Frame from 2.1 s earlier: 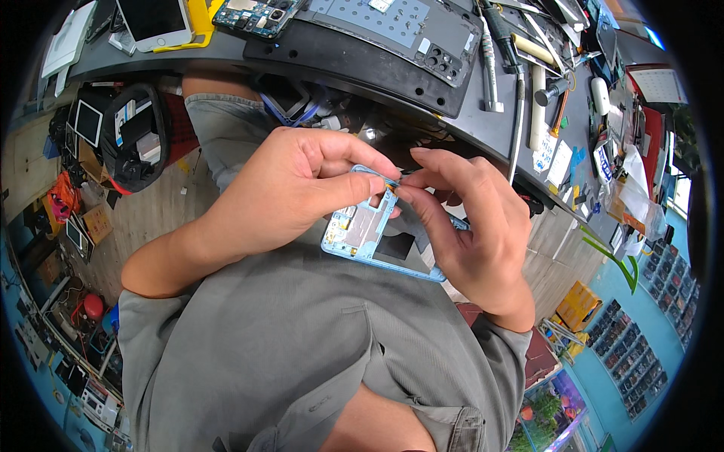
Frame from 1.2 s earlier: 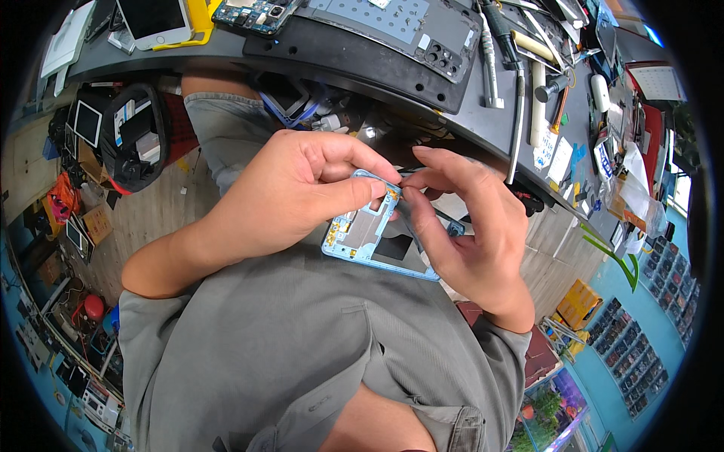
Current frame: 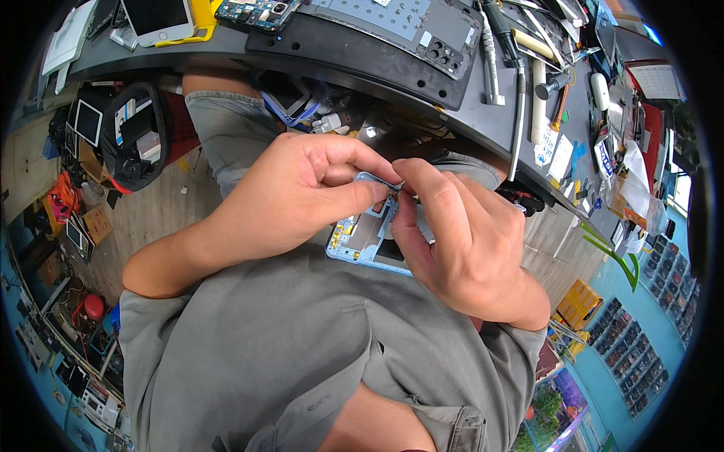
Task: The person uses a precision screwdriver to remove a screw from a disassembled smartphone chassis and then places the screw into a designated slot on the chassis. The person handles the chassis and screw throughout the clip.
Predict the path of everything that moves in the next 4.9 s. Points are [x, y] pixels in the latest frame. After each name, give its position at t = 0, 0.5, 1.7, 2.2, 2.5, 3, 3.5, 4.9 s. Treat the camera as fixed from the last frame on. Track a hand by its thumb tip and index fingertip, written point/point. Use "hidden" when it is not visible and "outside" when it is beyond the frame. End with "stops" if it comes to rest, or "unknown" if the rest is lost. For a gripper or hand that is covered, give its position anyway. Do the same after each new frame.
left hand: [378, 190]/[393, 179] [375, 185]/[390, 176] [377, 196]/[394, 184] [377, 189]/[392, 178] [379, 191]/[393, 177] [382, 190]/[386, 174] [380, 191]/[385, 173] [371, 184]/[387, 145]
right hand: [421, 200]/[406, 164] [420, 214]/[420, 187] [427, 214]/[427, 200] [426, 212]/[425, 200] [427, 211]/[429, 199] [423, 215]/[426, 198] [420, 213]/[424, 201] [423, 210]/[427, 191]

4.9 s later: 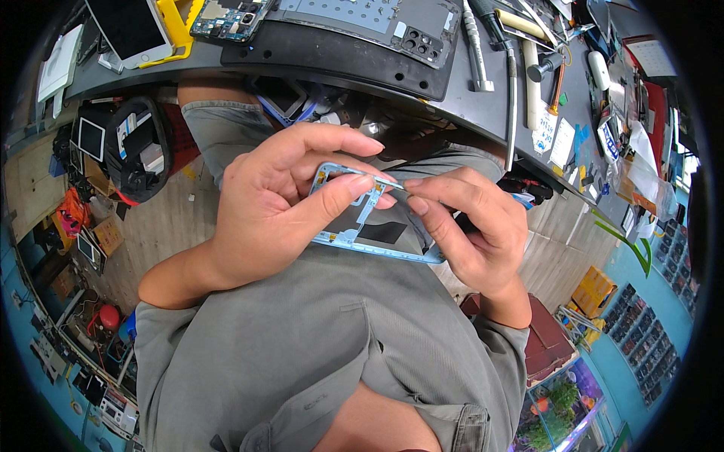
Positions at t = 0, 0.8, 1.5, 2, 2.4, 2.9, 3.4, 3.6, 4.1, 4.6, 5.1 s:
light blue phone frame: [379, 219] [378, 222] [380, 222] [380, 223] [380, 225] [379, 224] [376, 222] [377, 222] [378, 219] [369, 194] [485, 149]
left hand: [357, 185]/[371, 144] [358, 195]/[370, 151] [358, 192]/[368, 160] [347, 194]/[352, 175] [355, 194]/[360, 179] [354, 193]/[359, 174] [354, 191]/[358, 175] [349, 191]/[355, 173] [356, 187]/[360, 171] [354, 159]/[365, 128] outside
right hand: [416, 207]/[417, 187] [410, 212]/[395, 188] [416, 208]/[396, 183] [410, 213]/[400, 191] [410, 213]/[400, 191] [411, 212]/[399, 189] [414, 207]/[394, 187] [409, 210]/[397, 188] [412, 209]/[399, 185] [470, 196]/[414, 236] [551, 230]/[483, 208]

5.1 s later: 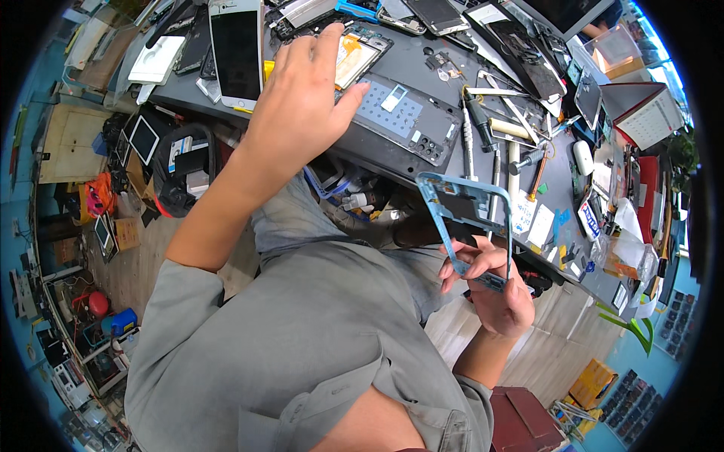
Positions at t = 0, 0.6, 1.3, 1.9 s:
light blue phone frame: [467, 226] [523, 214] [507, 194] [468, 167]
opened phone body with battery and circuit board: [350, 61] [361, 64] [412, 144] [424, 157]
left hand: [360, 83]/[340, 27] [366, 93]/[366, 12] [385, 174]/[459, 63] [384, 169]/[486, 72]
right hand: [517, 287]/[464, 271] [538, 291]/[513, 237] [522, 271]/[568, 210] [496, 227]/[531, 167]

